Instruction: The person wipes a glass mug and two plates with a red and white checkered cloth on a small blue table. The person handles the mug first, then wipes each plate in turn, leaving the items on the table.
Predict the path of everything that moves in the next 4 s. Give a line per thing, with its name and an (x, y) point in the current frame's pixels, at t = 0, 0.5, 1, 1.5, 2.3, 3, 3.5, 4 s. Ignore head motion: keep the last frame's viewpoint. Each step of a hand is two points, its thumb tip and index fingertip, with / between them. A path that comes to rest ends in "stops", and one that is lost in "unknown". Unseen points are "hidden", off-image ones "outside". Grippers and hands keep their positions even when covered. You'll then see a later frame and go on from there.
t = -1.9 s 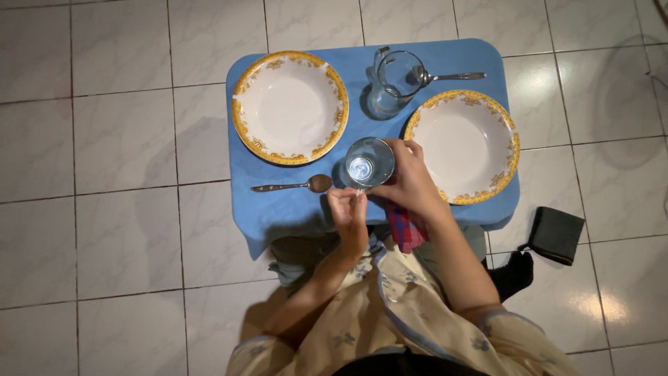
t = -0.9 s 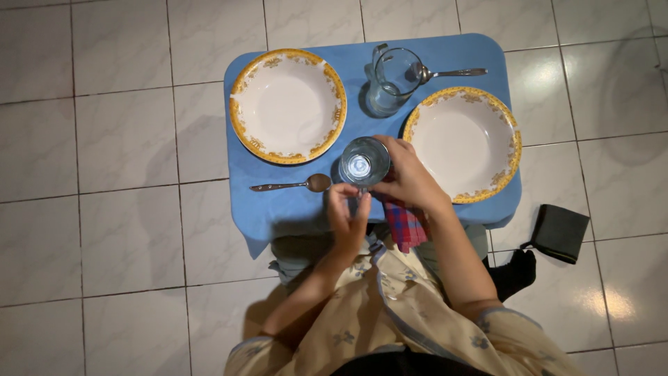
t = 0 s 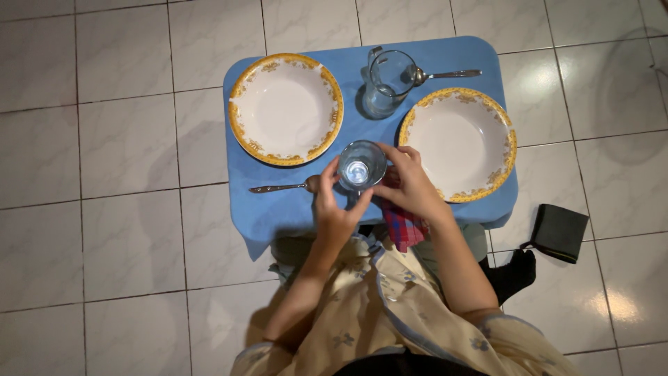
red checkered cloth: (403, 225) (403, 225) (403, 225) (403, 225) (403, 220) hidden (345, 112) (210, 81)
left hand: (373, 190)/(337, 160) (373, 194)/(333, 151) (382, 115)/(374, 65) (381, 112)/(376, 62) (265, 167)/(245, 151) (408, 113)/(409, 93) (346, 69)/(357, 60) (235, 67)/(255, 65)
right hand: (369, 197)/(378, 147) (368, 200)/(374, 137) (393, 115)/(410, 51) (387, 118)/(408, 66) (399, 195)/(412, 174) (426, 105)/(475, 78) (393, 89)/(399, 69) (298, 81)/(309, 54)

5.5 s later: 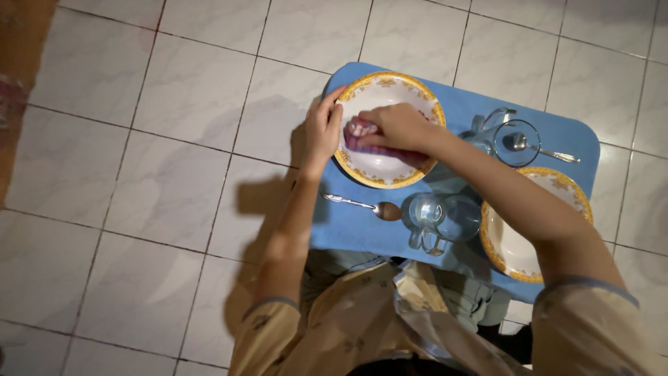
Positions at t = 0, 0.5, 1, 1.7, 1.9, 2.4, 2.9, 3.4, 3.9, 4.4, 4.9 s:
red checkered cloth: (374, 141) (387, 91) (384, 155) (378, 150) (392, 113) (364, 136) (473, 91) (365, 138) (377, 96) (390, 81) (395, 73)
right hand: (357, 148)/(360, 119) (384, 100)/(395, 81) (388, 161)/(379, 146) (377, 163)/(378, 140) (396, 129)/(395, 106) (370, 145)/(362, 123) (422, 120)/(418, 111) (357, 152)/(365, 128) (363, 96)/(381, 81) (376, 66)/(398, 66) (383, 62)/(405, 59)

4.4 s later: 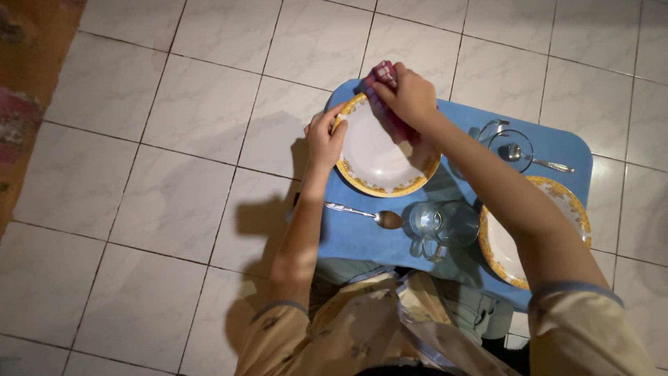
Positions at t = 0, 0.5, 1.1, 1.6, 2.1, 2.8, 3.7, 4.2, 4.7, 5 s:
red checkered cloth: (386, 96) (392, 89) (396, 91) (492, 96) (403, 176) (364, 162) (389, 98) (367, 128) (371, 161) (373, 117)
right hand: (373, 82)/(394, 82) (380, 78)/(400, 75) (376, 86)/(401, 80) (446, 104)/(456, 113) (399, 191)/(396, 168) (352, 170)/(353, 146) (374, 93)/(387, 79) (355, 137)/(359, 115) (367, 173)/(366, 149) (363, 130)/(369, 108)

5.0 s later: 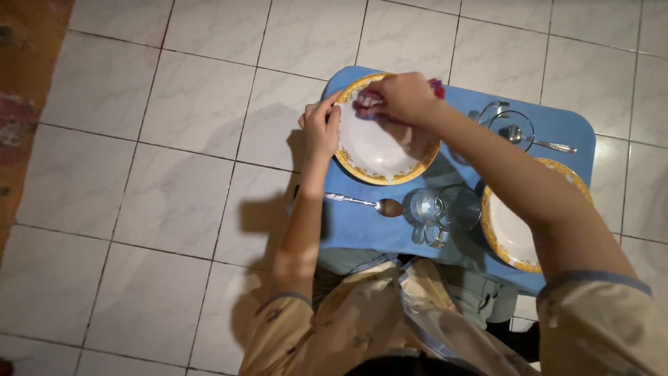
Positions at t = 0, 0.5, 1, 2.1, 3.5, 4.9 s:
red checkered cloth: (373, 103) (382, 124) (385, 141) (439, 80) (394, 156) (378, 98)
right hand: (364, 117)/(369, 95) (386, 137)/(382, 119) (390, 148)/(381, 131) (397, 108)/(394, 91) (399, 160)/(399, 147) (372, 113)/(378, 95)

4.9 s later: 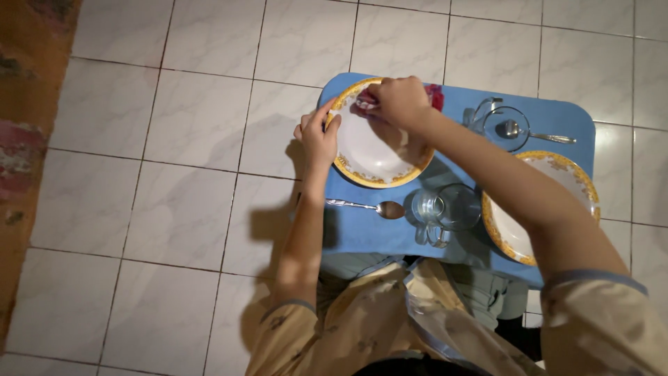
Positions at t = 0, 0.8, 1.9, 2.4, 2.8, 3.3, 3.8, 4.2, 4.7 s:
red checkered cloth: (374, 102) (364, 144) (379, 131) (399, 105) (380, 158) (428, 90) (375, 160) (361, 107) (400, 157)
right hand: (368, 117)/(374, 99) (364, 156)/(365, 139) (378, 140)/(379, 123) (395, 114)/(415, 101) (381, 170)/(378, 153) (376, 103)/(376, 98) (370, 169)/(368, 148) (353, 125)/(360, 107) (399, 158)/(400, 152)

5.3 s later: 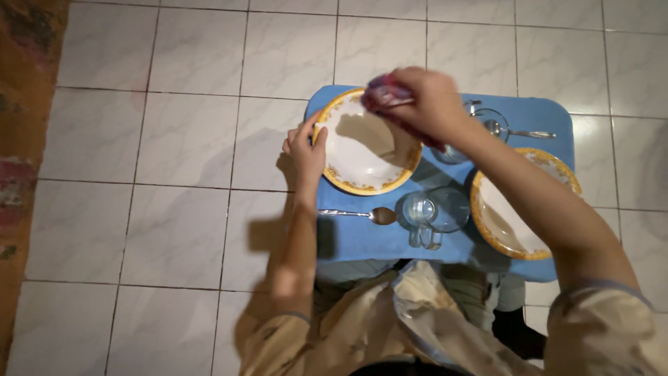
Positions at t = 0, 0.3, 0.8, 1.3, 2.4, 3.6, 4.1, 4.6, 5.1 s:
red checkered cloth: (394, 102) (527, 154) (559, 207) (574, 227) (535, 188) (510, 180) (543, 198) (500, 195) (507, 180)
left hand: (325, 129)/(322, 112) (322, 132)/(317, 112) (317, 130)/(315, 113) (319, 124)/(312, 111) (492, 189)/(501, 166) (486, 179)/(484, 157) stops
right hand: (376, 107)/(384, 85) (534, 134)/(553, 124) (599, 199)/(602, 185) (616, 207)/(573, 190) (547, 183)/(574, 158) (499, 198)/(503, 169) (536, 217)/(549, 187) (489, 213)/(498, 185) (505, 199)/(504, 175)

